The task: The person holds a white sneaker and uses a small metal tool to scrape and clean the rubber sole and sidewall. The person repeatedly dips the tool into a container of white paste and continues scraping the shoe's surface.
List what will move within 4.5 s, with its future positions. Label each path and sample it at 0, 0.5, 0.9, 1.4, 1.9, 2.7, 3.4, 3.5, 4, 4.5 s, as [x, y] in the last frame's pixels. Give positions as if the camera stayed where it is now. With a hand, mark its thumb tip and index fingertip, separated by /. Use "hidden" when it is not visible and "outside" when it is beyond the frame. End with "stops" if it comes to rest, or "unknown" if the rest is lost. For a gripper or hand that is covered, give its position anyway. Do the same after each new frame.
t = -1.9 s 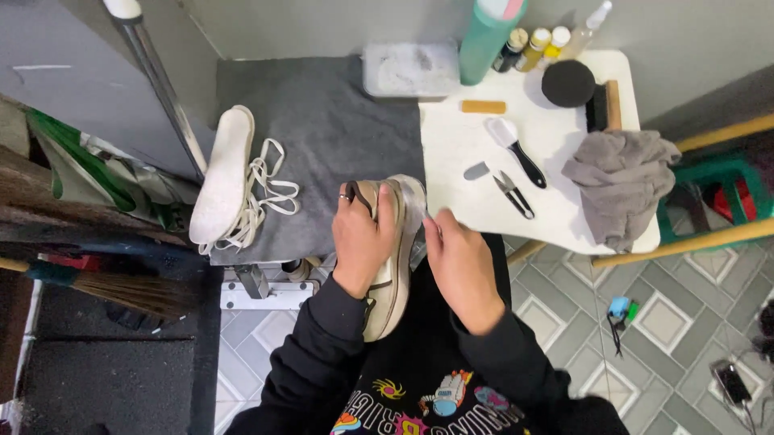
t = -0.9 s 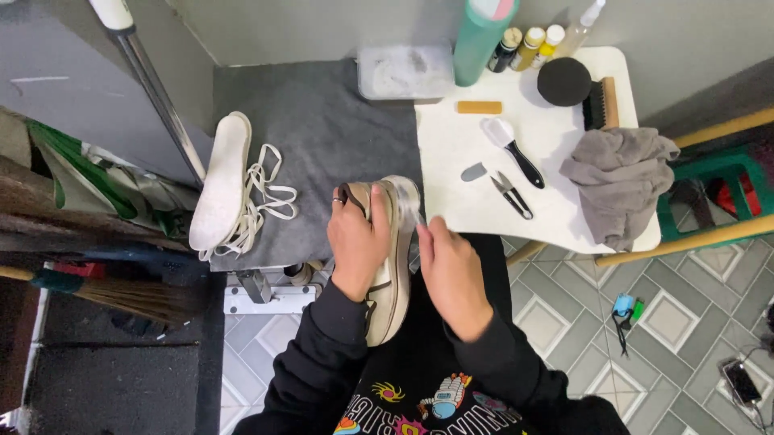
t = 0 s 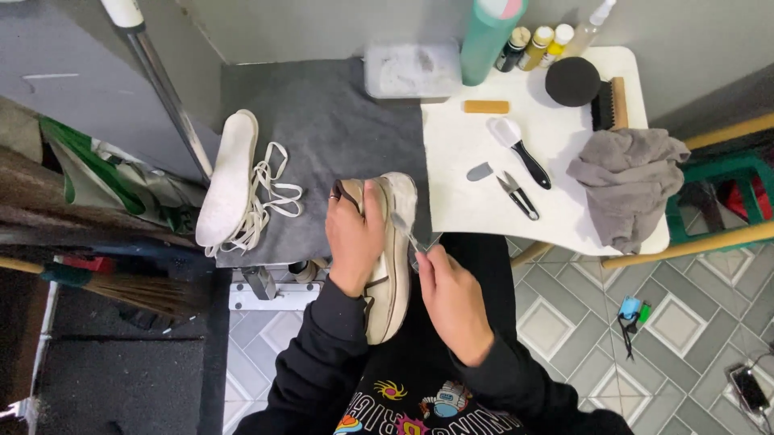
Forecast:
small thin scrubbing tool: [417, 248] [422, 243] [423, 240] [427, 222] [427, 215] [426, 213] [422, 215] [422, 224] [419, 236] [418, 227]
left hand: [366, 189]/[368, 200] [370, 184]/[369, 212] [370, 188]/[369, 209] [369, 187]/[369, 207] [370, 189]/[364, 226] [375, 188]/[373, 206] [373, 189]/[369, 207] [373, 189]/[369, 206] [372, 190]/[369, 212] [375, 190]/[368, 205]
right hand: [418, 259]/[428, 273] [422, 253]/[433, 266] [426, 249]/[436, 264] [431, 232]/[442, 251] [429, 229]/[443, 243] [430, 221]/[441, 240] [424, 227]/[439, 242] [423, 236]/[438, 249] [421, 250]/[436, 263] [419, 239]/[435, 251]

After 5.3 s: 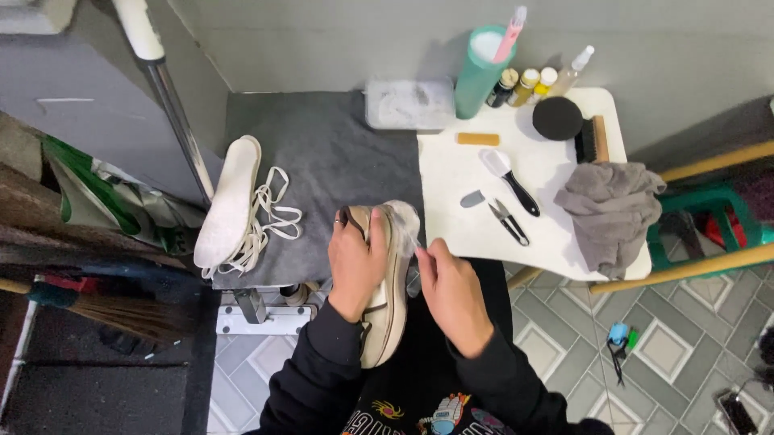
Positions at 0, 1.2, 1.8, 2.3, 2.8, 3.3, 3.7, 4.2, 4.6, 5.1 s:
left hand: [375, 214]/[370, 224] [372, 214]/[366, 245] [377, 213]/[373, 229] stops
right hand: [419, 253]/[431, 269] [417, 270]/[432, 283] [420, 251]/[430, 269] [419, 254]/[429, 270] [418, 257]/[427, 275] [420, 266]/[430, 284] [419, 271]/[431, 285] [417, 257]/[426, 277] stops

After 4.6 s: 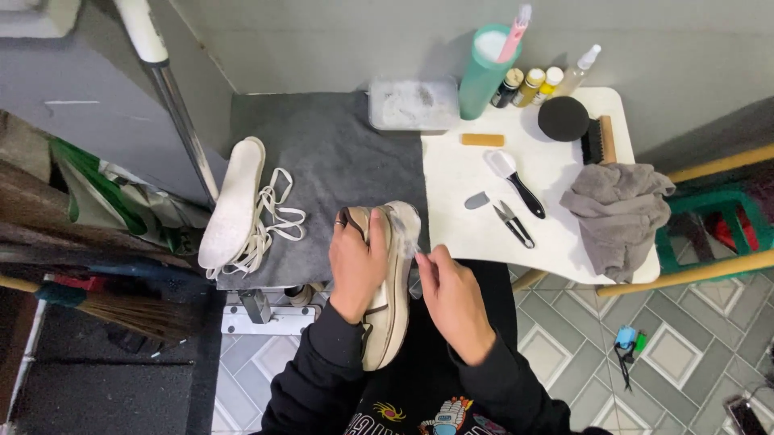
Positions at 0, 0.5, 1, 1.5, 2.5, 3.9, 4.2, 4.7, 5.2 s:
right hand: [420, 258]/[430, 275] [420, 264]/[430, 280] [420, 259]/[430, 278] [420, 270]/[431, 285] [420, 258]/[429, 273] [422, 248]/[431, 266] [420, 267]/[430, 284] [422, 270]/[432, 287] [418, 275]/[433, 286]

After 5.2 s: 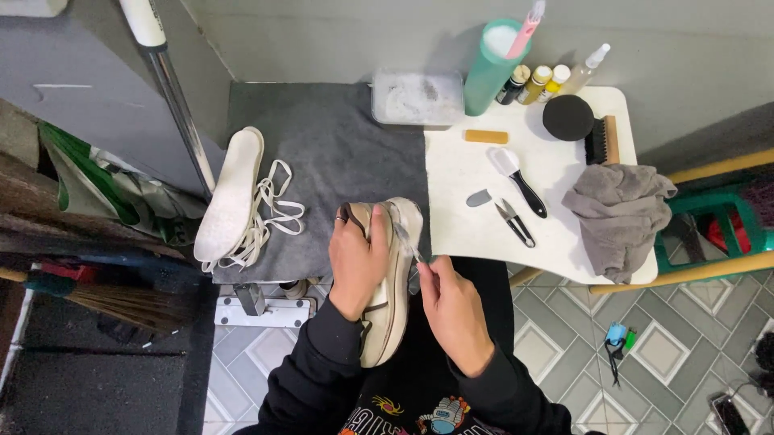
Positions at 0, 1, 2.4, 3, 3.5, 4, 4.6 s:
small thin scrubbing tool: [418, 257] [415, 267] [419, 268] [418, 263] [419, 231] [424, 252] [419, 268]
right hand: [419, 273]/[434, 285] [418, 283]/[433, 295] [421, 283]/[436, 295] [423, 276]/[433, 291] [421, 240]/[431, 256] [426, 262]/[438, 277] [422, 282]/[434, 296]

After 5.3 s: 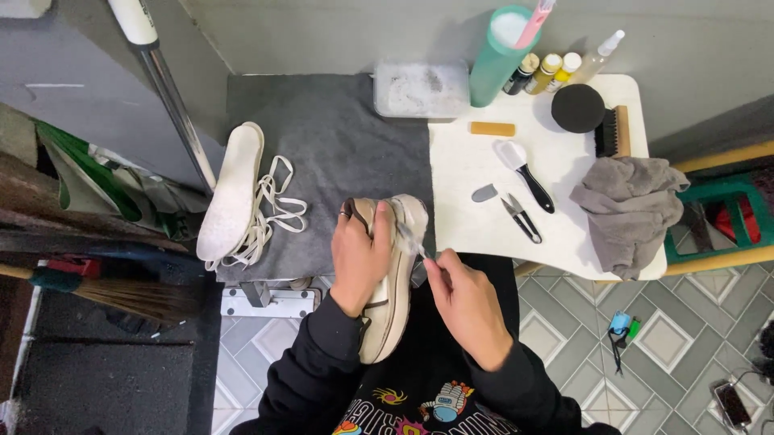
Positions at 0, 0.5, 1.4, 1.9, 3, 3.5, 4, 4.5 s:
small thin scrubbing tool: [423, 254] [425, 234] [423, 231] [427, 246] [426, 242] [427, 235] [429, 247] [432, 235]
right hand: [426, 264]/[440, 283] [426, 240]/[437, 259] [424, 239]/[433, 256] [430, 256]/[442, 276] [430, 251]/[441, 269] [430, 242]/[440, 261] [433, 256]/[443, 275] [434, 242]/[443, 262]

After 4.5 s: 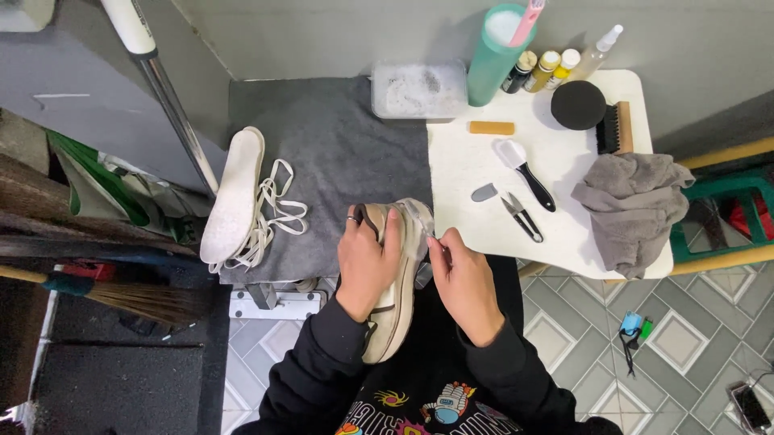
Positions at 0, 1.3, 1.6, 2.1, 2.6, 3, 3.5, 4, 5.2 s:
small thin scrubbing tool: [429, 234] [426, 256] [430, 235] [431, 254] [429, 246] [430, 243] [425, 254] [428, 236] [433, 248]
right hand: [431, 241]/[441, 261] [431, 265]/[443, 284] [433, 244]/[443, 264] [437, 265]/[448, 283] [432, 254]/[443, 273] [432, 252]/[443, 270] [429, 264]/[442, 281] [433, 245]/[443, 261] [434, 260]/[440, 267]

